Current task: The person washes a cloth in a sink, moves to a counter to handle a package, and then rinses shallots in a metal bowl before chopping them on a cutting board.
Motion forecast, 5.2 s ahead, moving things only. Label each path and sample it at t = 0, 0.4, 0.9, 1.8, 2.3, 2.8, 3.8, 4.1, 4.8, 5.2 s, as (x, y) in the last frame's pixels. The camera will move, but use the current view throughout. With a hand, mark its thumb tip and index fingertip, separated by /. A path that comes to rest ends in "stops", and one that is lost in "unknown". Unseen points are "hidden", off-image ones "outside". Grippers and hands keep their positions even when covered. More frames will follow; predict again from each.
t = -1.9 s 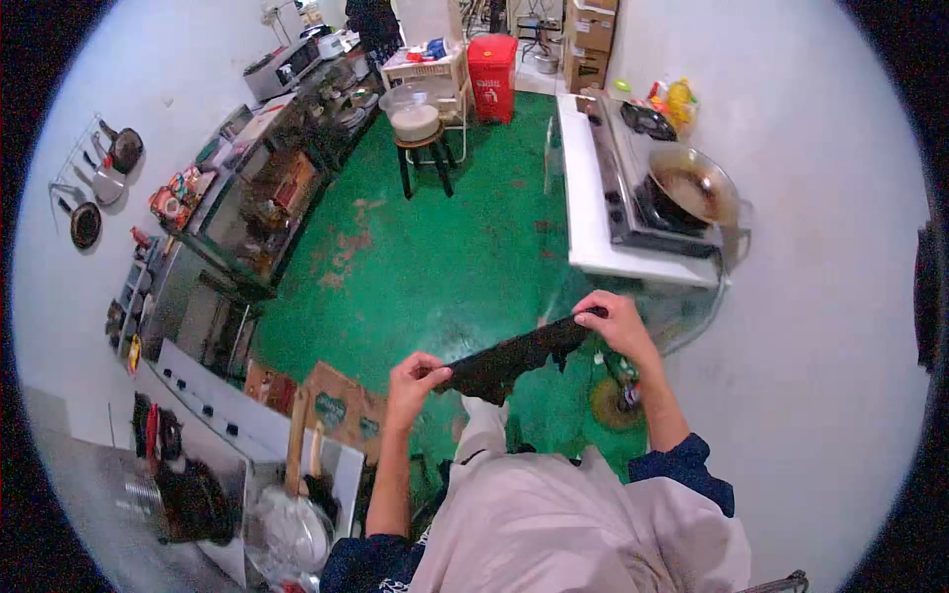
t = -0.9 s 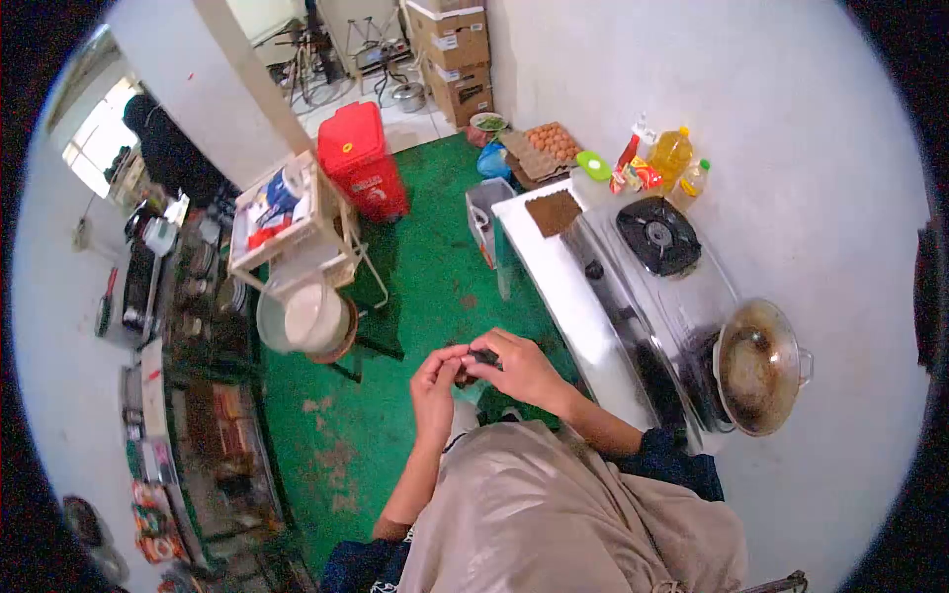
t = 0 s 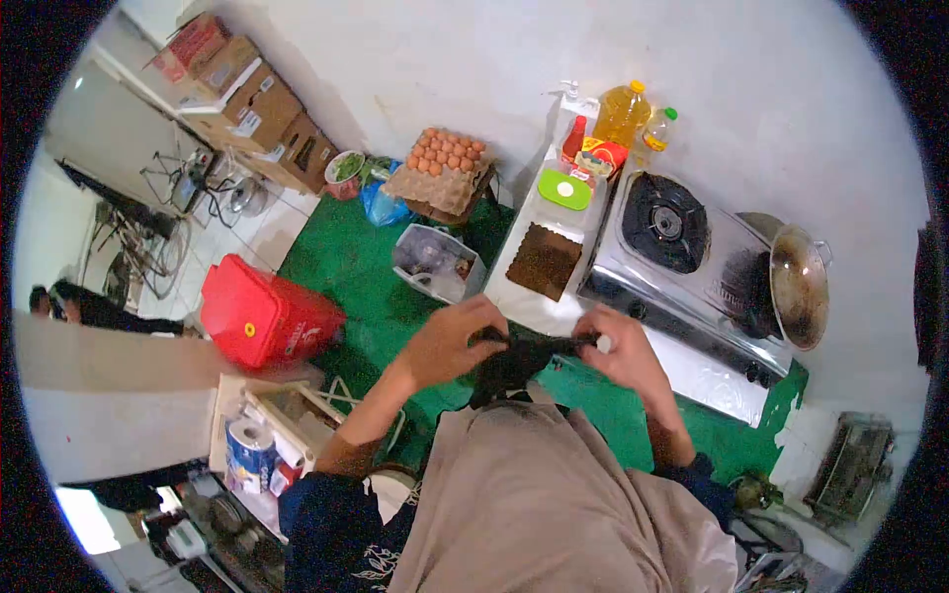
black cloth: (519, 360) (551, 244) (544, 267) (546, 265) (546, 265) hidden hidden hidden hidden hidden
left hand: (501, 351)/(500, 333) (511, 270)/(520, 254) (510, 269)/(513, 259) (497, 298)/(512, 279) (534, 420)/(532, 416) (624, 518)/(620, 512) outside outside outside outside
right hand: (585, 349)/(581, 334) (607, 290)/(603, 269) (569, 286)/(569, 278) (546, 376)/(554, 360) (524, 520)/(522, 520) (512, 566)/(510, 562) outside outside outside outside

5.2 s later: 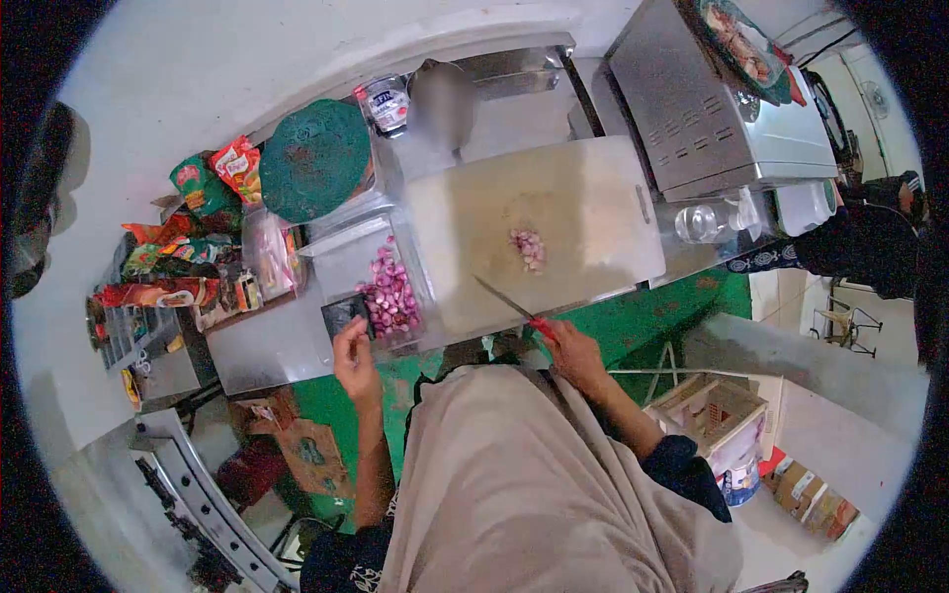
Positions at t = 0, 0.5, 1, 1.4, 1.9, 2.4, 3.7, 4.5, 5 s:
red-handled knife: (519, 308) (547, 300) (539, 292) (551, 293) (512, 283) (497, 281) (494, 276) (504, 279) (506, 282)
single peeled shallot: hidden hidden hidden (385, 279) (479, 265) stops
left hand: (361, 337)/(362, 327) (365, 333)/(366, 321) (385, 264)/(384, 249) (403, 276)/(399, 269) (474, 268)/(475, 260) (479, 269)/(477, 265) stops
right hand: (548, 338)/(549, 322) (583, 320)/(580, 304) (552, 334)/(566, 304) (570, 332)/(572, 309) (527, 320)/(528, 285) (526, 336)/(513, 294) (521, 336)/(511, 296) (526, 338)/(517, 297) (524, 334)/(520, 297)

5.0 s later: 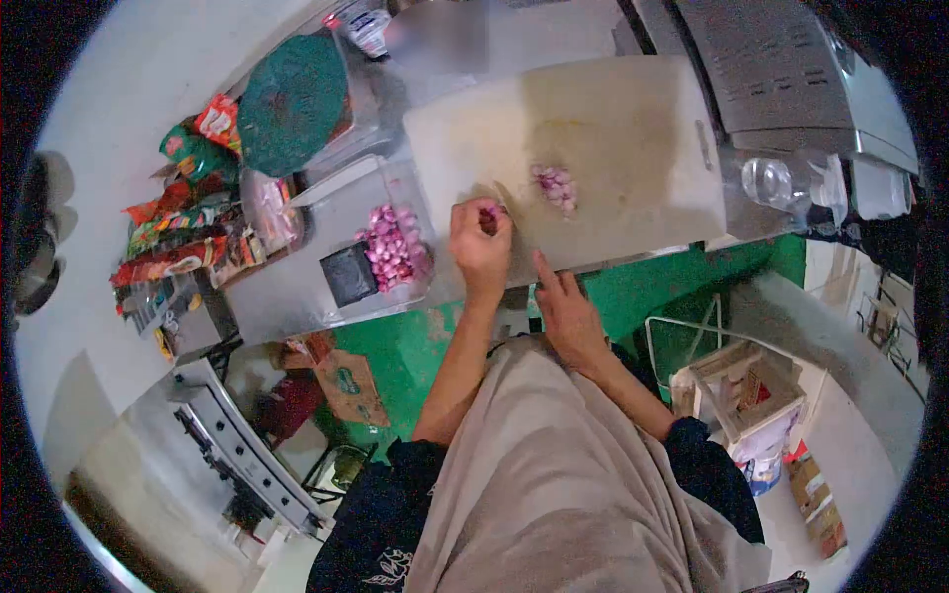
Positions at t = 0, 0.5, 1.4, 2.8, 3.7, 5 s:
red-handled knife: (523, 233) (525, 232) (639, 164) (608, 182) stops
single peeled shallot: (495, 212) (497, 212) (384, 249) hidden hidden hidden
left hand: (497, 214)/(492, 208) (495, 212)/(491, 206) (394, 251)/(383, 244) (301, 334)/(286, 323) (310, 460)/(305, 458) (234, 442)/(238, 442)
right hand: (544, 297)/(539, 254) (545, 295)/(540, 252) (639, 218)/(661, 188) (348, 298)/(338, 292) (265, 435)/(262, 433) (123, 289)/(126, 289)

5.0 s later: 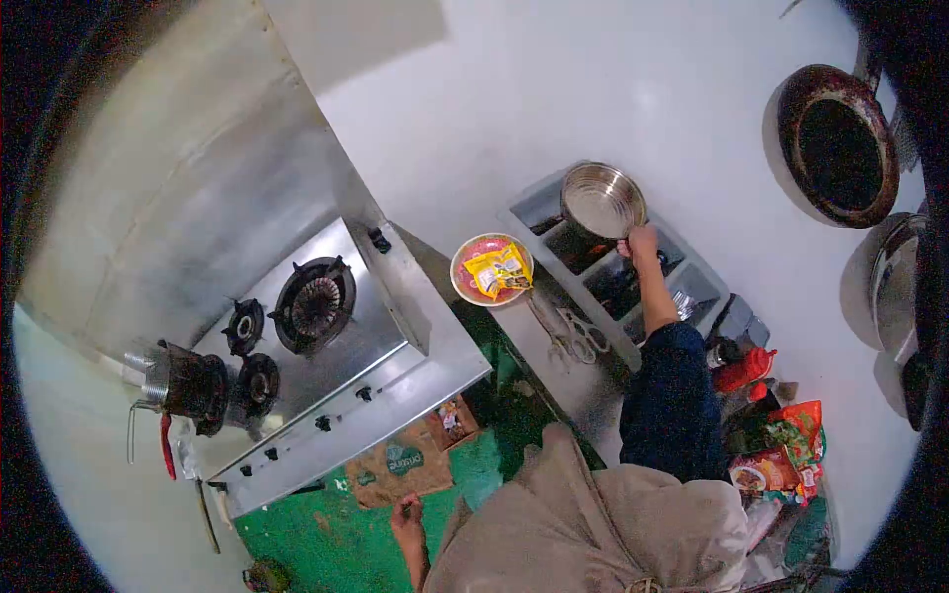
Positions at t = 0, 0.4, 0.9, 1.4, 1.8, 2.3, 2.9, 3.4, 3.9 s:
steel bowl: (602, 202) (599, 262) (586, 569) (675, 561) (682, 563) hidden hidden hidden hidden
yellow packet: (497, 270) (497, 270) (497, 270) (497, 270) (497, 270) (497, 270) (490, 254) (484, 254) (486, 268)
left hand: (417, 501)/(414, 501) (431, 514)/(432, 508) (541, 583)/(540, 558) (647, 570)/(647, 554) (574, 503)/(569, 490) (488, 314)/(489, 303) (488, 282)/(480, 262) (464, 250)/(458, 244) (457, 253)/(458, 255)
right hand: (630, 221)/(627, 228) (642, 303)/(640, 292) (616, 582)/(625, 567) (692, 574)/(700, 565) (726, 554)/(733, 543) (541, 331)/(542, 324) (509, 266)/(507, 259) (495, 235)/(494, 228) (489, 235)/(490, 230)

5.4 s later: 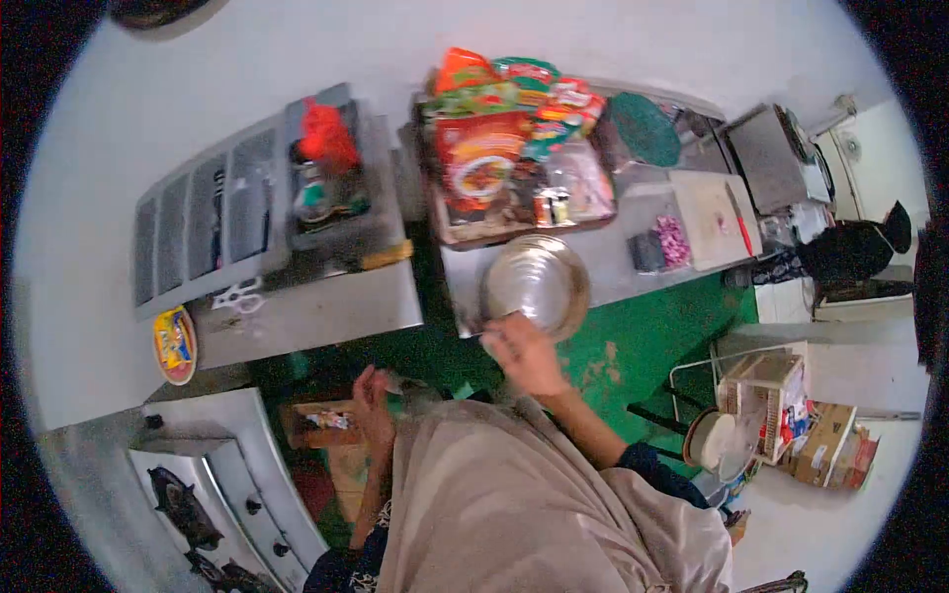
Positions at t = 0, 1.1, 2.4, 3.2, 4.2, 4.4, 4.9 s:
steel bowl: (535, 289) (547, 286) (726, 227) (740, 226) (725, 233) (731, 235) (721, 289)
handful of peeled shallots: hidden (669, 242) (708, 213) (698, 249) (683, 252) (687, 249) (695, 294)
left hand: (377, 380)/(369, 369) (481, 336)/(479, 329) (670, 264)/(638, 256) (681, 259)/(652, 245) (665, 277)/(633, 269) (672, 276)/(638, 267) (671, 344)/(635, 339)
right hand: (488, 339)/(493, 330) (663, 236)/(664, 216) (711, 223)/(707, 221) (692, 229)/(684, 228) (704, 223)/(699, 218) (706, 208)/(698, 188) (702, 268)/(675, 248)

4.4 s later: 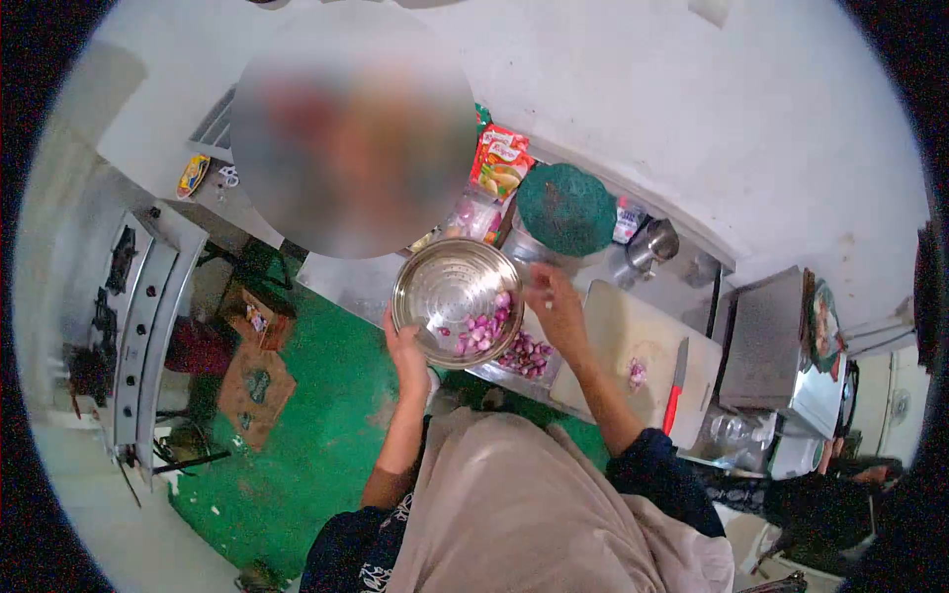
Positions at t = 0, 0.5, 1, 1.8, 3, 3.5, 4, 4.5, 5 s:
steel bowl: (457, 301) (424, 351) (292, 451) (175, 568) (88, 480) (69, 443) (49, 379) (52, 357) (69, 361)
handful of peeled shallots: (482, 329) (453, 379) (318, 472) (185, 571) (93, 486) (72, 451) (52, 387) (54, 362) (70, 363)
left hand: (415, 327)/(398, 300) (354, 375)/(356, 359) (271, 542)/(281, 524) outside (111, 534)/(115, 532) (70, 470)/(72, 467) (53, 414)/(56, 413) (49, 369)/(53, 370) (68, 374)/(72, 375)
right hand: (526, 293)/(534, 268) (472, 354)/(470, 320) (313, 449)/(310, 433) (168, 556)/(168, 548) (87, 477)/(87, 471) (69, 446)/(70, 440) (49, 380)/(50, 373) (51, 353)/(52, 351) (41, 347)/(40, 344)

